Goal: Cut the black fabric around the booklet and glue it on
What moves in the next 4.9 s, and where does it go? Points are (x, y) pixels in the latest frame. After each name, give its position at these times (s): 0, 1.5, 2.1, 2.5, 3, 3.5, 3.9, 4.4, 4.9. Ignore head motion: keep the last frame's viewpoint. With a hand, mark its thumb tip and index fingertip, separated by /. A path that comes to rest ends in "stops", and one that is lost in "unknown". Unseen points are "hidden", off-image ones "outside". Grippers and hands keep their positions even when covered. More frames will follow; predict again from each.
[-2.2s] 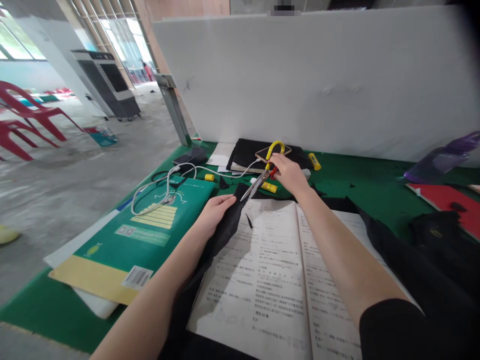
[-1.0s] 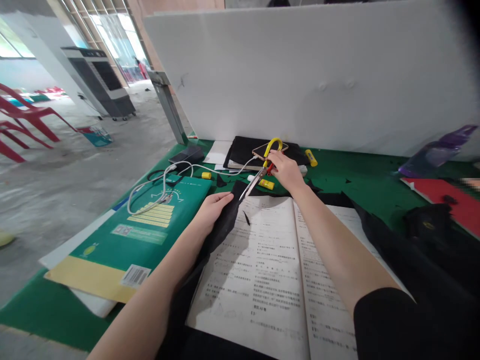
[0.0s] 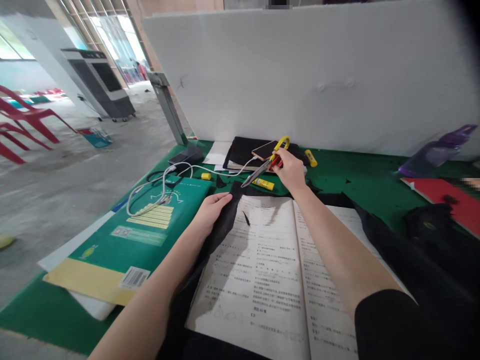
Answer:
scissors with red and yellow handles: (267, 165) (273, 163) (261, 175) stops
right hand: (277, 164)/(272, 154) (276, 165)/(276, 152) (270, 170)/(264, 163) (270, 172)/(262, 165) (268, 173)/(259, 165) (269, 169)/(259, 165) stops

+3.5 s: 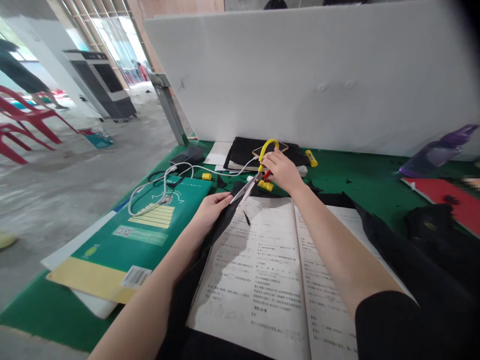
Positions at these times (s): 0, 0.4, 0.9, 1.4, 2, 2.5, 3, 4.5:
scissors with red and yellow handles: (257, 177) (257, 176) (257, 177) (258, 176) (258, 176) (258, 176) (265, 171) (264, 171)
right hand: (269, 169)/(259, 165) (268, 168)/(258, 166) (268, 169)/(258, 166) (267, 168)/(258, 166) (267, 169)/(258, 167) (267, 168)/(258, 166) (276, 164)/(267, 161) (270, 174)/(270, 164)

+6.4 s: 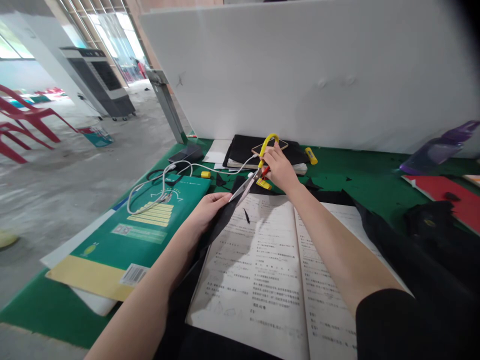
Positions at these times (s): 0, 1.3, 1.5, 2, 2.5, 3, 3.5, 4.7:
scissors with red and yellow handles: (257, 173) (256, 174) (256, 174) (255, 175) (255, 176) (256, 176) (259, 174) (380, 203)
black fabric sheet: (321, 320) (321, 320) (321, 320) (321, 320) (321, 320) (321, 321) (321, 323) outside
right hand: (266, 164)/(257, 161) (265, 163)/(258, 162) (265, 163)/(257, 163) (264, 163)/(256, 163) (264, 163)/(256, 165) (263, 164)/(257, 165) (267, 163)/(260, 164) (374, 209)/(391, 201)

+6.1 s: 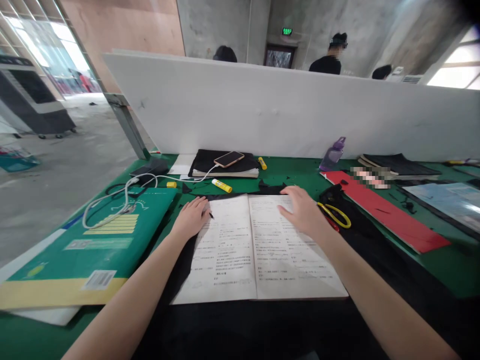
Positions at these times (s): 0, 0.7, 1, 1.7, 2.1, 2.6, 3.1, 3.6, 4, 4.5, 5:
black fabric sheet: (285, 310) (277, 307) (278, 307) (276, 308) (279, 310) (278, 282) (276, 268) (277, 267) (276, 264) (277, 264) (280, 266)
open booklet: (253, 244) (253, 244) (253, 244) (254, 244) (254, 246) (256, 228) (256, 218) (256, 218) (255, 216) stops
left hand: (208, 210)/(209, 202) (191, 214)/(193, 204) (188, 258)/(189, 236) (193, 273)/(195, 250) (206, 299)/(206, 253) (218, 270)/(213, 236) (221, 242)/(215, 225) (194, 220)/(204, 219) (207, 222)/(209, 213) (215, 231)/(212, 216) (216, 232)/(215, 217)
right hand: (282, 206)/(281, 195) (204, 220)/(198, 212) (204, 220)/(199, 211) (243, 195)/(248, 185) (247, 205)/(252, 198) (246, 194)/(250, 189) (248, 189)/(250, 183) (247, 188)/(250, 183) (247, 187)/(251, 182) (249, 188)/(251, 183) (283, 176)/(281, 171)

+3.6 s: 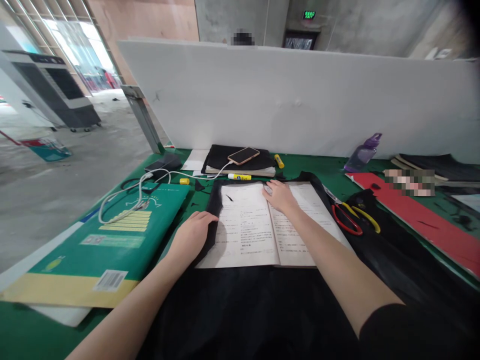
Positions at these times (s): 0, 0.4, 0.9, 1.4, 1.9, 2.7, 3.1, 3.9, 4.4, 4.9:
scissors with red and yellow handles: (342, 206) (342, 206) (342, 206) (342, 206) (342, 207) (340, 205) (341, 202) (348, 183) (246, 200) (234, 213)
left hand: (207, 222)/(217, 221) (221, 225)/(222, 215) (229, 235)/(226, 218) (230, 237)/(229, 219) (229, 238)/(228, 218) (229, 234)/(220, 212) (228, 235)/(221, 215) (229, 235)/(225, 218) (224, 228)/(229, 224) (219, 215)/(220, 215)
right hand: (264, 189)/(267, 183) (264, 187)/(268, 182) (266, 189)/(268, 183) (309, 178)/(306, 172) (344, 208)/(350, 205) (338, 212)/(349, 210) (341, 211)/(356, 203) (344, 194)/(352, 187) (260, 211)/(249, 206) (237, 222)/(231, 217)

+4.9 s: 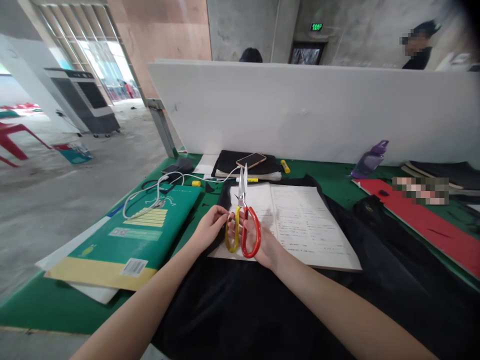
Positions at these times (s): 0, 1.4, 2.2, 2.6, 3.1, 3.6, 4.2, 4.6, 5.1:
scissors with red and yellow handles: (243, 211) (243, 218) (222, 207) (218, 207) stops
black fabric sheet: (299, 280) (299, 280) (299, 280) (297, 288) (297, 290) stops
left hand: (228, 214)/(229, 214) (236, 229)/(239, 233) (221, 211)/(224, 223) (221, 210)/(224, 223) (221, 208)/(226, 217) (221, 210)/(225, 223) stops
right hand: (246, 220)/(240, 215) (238, 227)/(244, 217) (222, 266)/(210, 257) (220, 271)/(207, 255) (217, 286)/(199, 292) (214, 337)/(185, 342) outside/(188, 358) outside (205, 323)/(182, 315)

